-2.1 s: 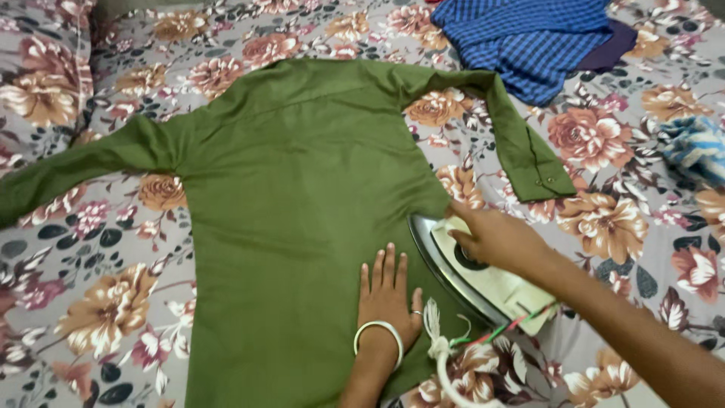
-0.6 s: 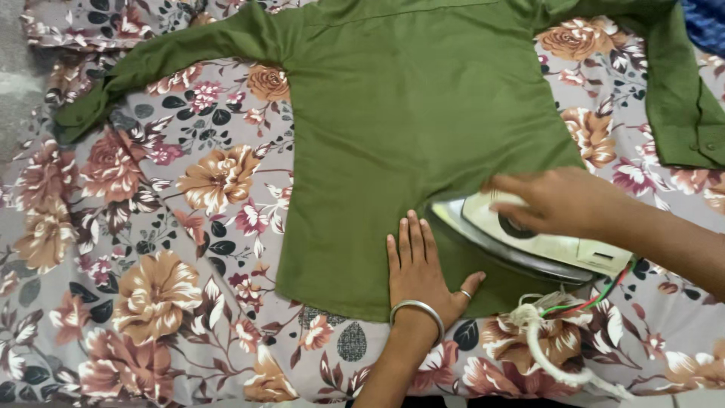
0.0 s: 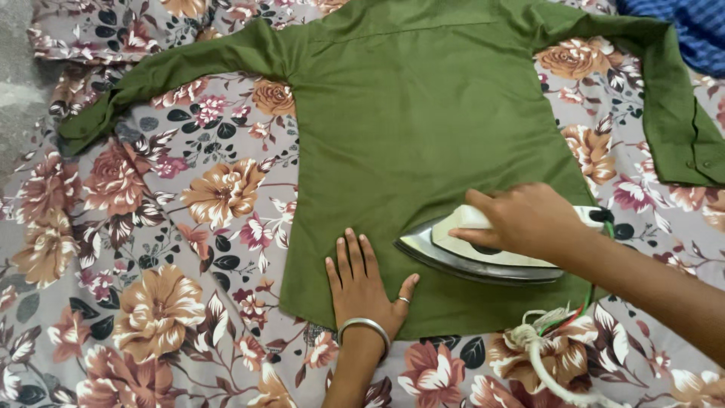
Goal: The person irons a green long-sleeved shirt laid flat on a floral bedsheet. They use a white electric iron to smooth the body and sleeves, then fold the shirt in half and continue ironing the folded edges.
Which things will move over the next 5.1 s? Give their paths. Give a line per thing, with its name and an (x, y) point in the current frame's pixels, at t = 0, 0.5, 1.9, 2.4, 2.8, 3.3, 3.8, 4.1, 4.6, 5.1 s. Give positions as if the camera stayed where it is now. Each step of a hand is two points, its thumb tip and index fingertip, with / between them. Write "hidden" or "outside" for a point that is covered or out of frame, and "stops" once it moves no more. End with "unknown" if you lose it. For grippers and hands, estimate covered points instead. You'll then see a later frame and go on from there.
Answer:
white electric iron: (493, 244) (455, 235) (445, 249) (479, 169) (539, 219) (572, 228) (577, 213) (678, 225) outside outside
left hand: (415, 275)/(358, 235) (415, 278)/(353, 238) (377, 279)/(310, 238) (420, 234)/(383, 186) (435, 244)/(397, 191) (530, 249)/(492, 186) (524, 253)/(498, 193) (565, 246)/(545, 193) outside outside
right hand: (458, 237)/(481, 206) (409, 219)/(438, 195) (405, 214)/(430, 187) (454, 117)/(483, 106) (514, 157)/(550, 138) (558, 167)/(601, 126) (575, 152)/(601, 137) outside outside outside

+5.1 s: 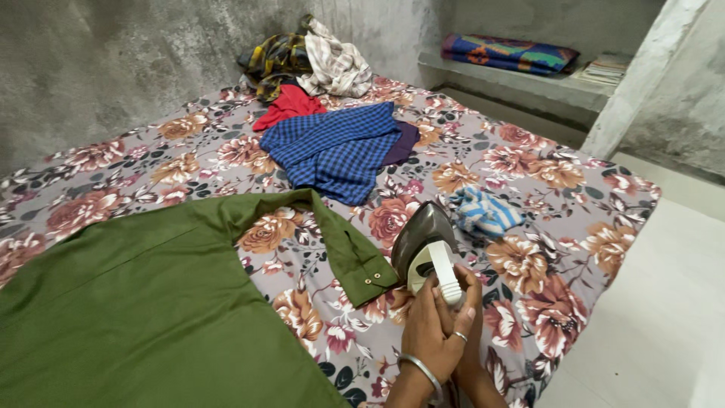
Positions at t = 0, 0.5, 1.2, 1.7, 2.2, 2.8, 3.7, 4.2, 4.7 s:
white electric iron: (428, 255) (431, 257) (453, 268) stops
green long-sleeved shirt: (142, 323) (142, 323) (142, 323) outside outside outside outside (73, 386) (52, 354)
left hand: (470, 311)/(433, 275) (466, 320)/(428, 279) (365, 309)/(338, 287) (304, 329)/(282, 318) (281, 396)/(272, 369) (281, 352)/(282, 346) (237, 407)/(226, 370) (164, 300)/(152, 288) (146, 282)/(127, 268)
right hand: (434, 290)/(444, 276) (431, 289)/(439, 271) (364, 308)/(373, 272) (261, 286)/(240, 290) (322, 383)/(333, 340) outside/(313, 392) outside (186, 328)/(194, 299) (183, 299)/(181, 293)

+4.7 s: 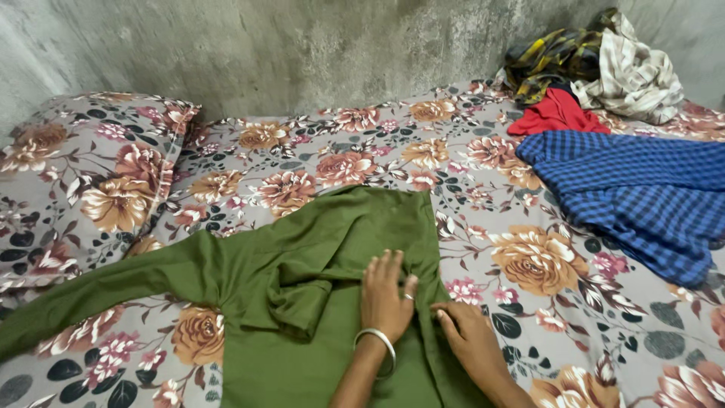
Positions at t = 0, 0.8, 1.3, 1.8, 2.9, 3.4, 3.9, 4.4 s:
green long-sleeved shirt: (334, 323) (327, 284) (328, 285) outside stops
left hand: (409, 275)/(393, 251) (318, 226)/(309, 216) (431, 310)/(415, 262) outside/(465, 407) outside outside outside outside
right hand: (438, 313)/(435, 303) (405, 201)/(406, 192) (410, 234)/(419, 213) outside/(486, 368) outside outside outside outside

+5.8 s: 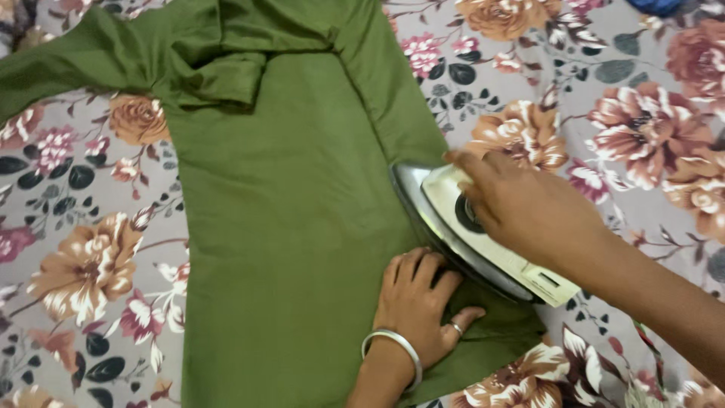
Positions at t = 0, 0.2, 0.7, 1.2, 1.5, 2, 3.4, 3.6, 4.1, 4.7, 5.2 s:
white electric iron: (481, 232) (481, 226) (473, 209) (492, 232) (497, 233) (464, 226) (495, 192) (471, 172) (469, 170) (428, 120) (436, 97)
left hand: (478, 314)/(455, 278) (477, 313)/(452, 285) (477, 319)/(451, 299) (468, 321)/(449, 307) (464, 318)/(452, 312) (463, 329)/(438, 318) (455, 238)/(414, 170) (464, 252)/(405, 167) (466, 249)/(405, 166) (457, 249)/(403, 174) (388, 92)/(357, 49)
right hand: (467, 196)/(461, 154) (457, 190)/(444, 152) (445, 178)/(438, 147) (465, 205)/(458, 177) (469, 215)/(460, 182) (441, 199)/(437, 173) (479, 140)/(474, 117) (450, 120)/(450, 95) (440, 116)/(434, 90) (407, 56)/(404, 30) (397, 12)/(397, 2)

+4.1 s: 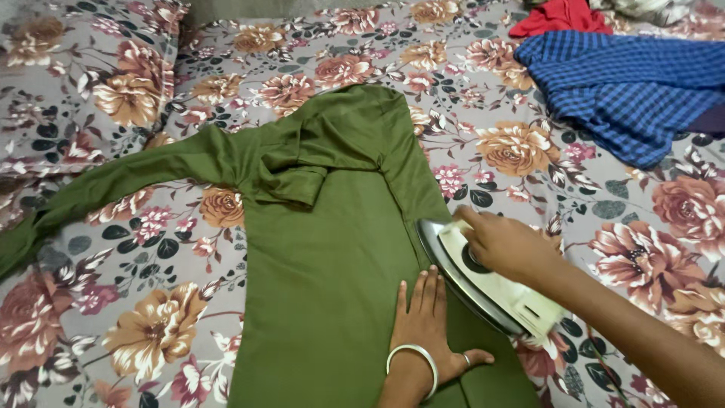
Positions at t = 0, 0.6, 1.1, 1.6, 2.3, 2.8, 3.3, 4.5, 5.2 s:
white electric iron: (487, 278) (448, 231) (444, 194) (422, 162) (423, 145) (422, 149) (424, 176) (470, 243) (491, 297)
left hand: (492, 361)/(433, 274) (483, 360)/(430, 280) (417, 208)/(393, 174) (429, 235)/(418, 204) (422, 215)/(415, 187) (441, 226)/(411, 187) (430, 232)/(414, 205) (467, 325)/(446, 275) (501, 395)/(481, 349)
right hand: (465, 235)/(459, 214) (436, 185)/(433, 165) (427, 151)/(427, 143) (405, 120)/(404, 110) (404, 107)/(400, 96) (400, 106)/(397, 98) (408, 135)/(405, 124) (451, 211)/(442, 193) (464, 262)/(458, 240)

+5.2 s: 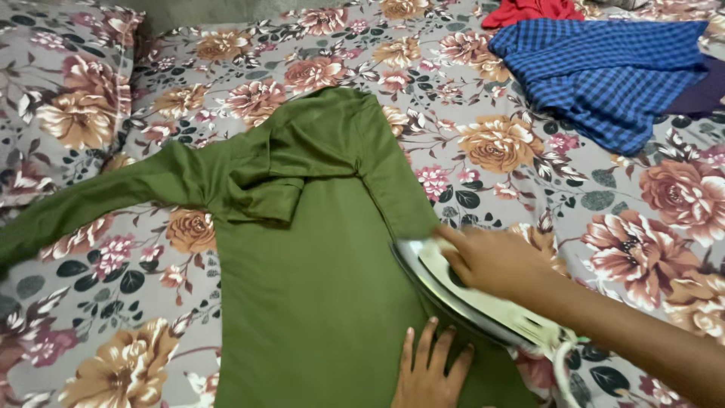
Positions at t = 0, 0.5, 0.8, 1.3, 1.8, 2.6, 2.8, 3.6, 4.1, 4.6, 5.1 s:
white electric iron: (476, 292) (488, 323) (467, 313) (509, 387) (511, 389) outside outside (474, 296) (479, 312) (484, 310) (444, 230)
left hand: (486, 390)/(467, 344) outside/(469, 372) outside/(468, 404) outside outside outside outside (486, 407)/(456, 342) (488, 403)/(437, 330) (459, 340)/(438, 292) (438, 309)/(419, 267)
right hand: (448, 257)/(442, 235) (468, 291)/(456, 262) (442, 266)/(444, 244) (485, 348)/(479, 311) (480, 338)/(476, 304) outside/(485, 368) outside/(518, 369) (457, 241)/(462, 222) (459, 262)/(463, 242) (462, 259)/(465, 240) (434, 185)/(441, 172)

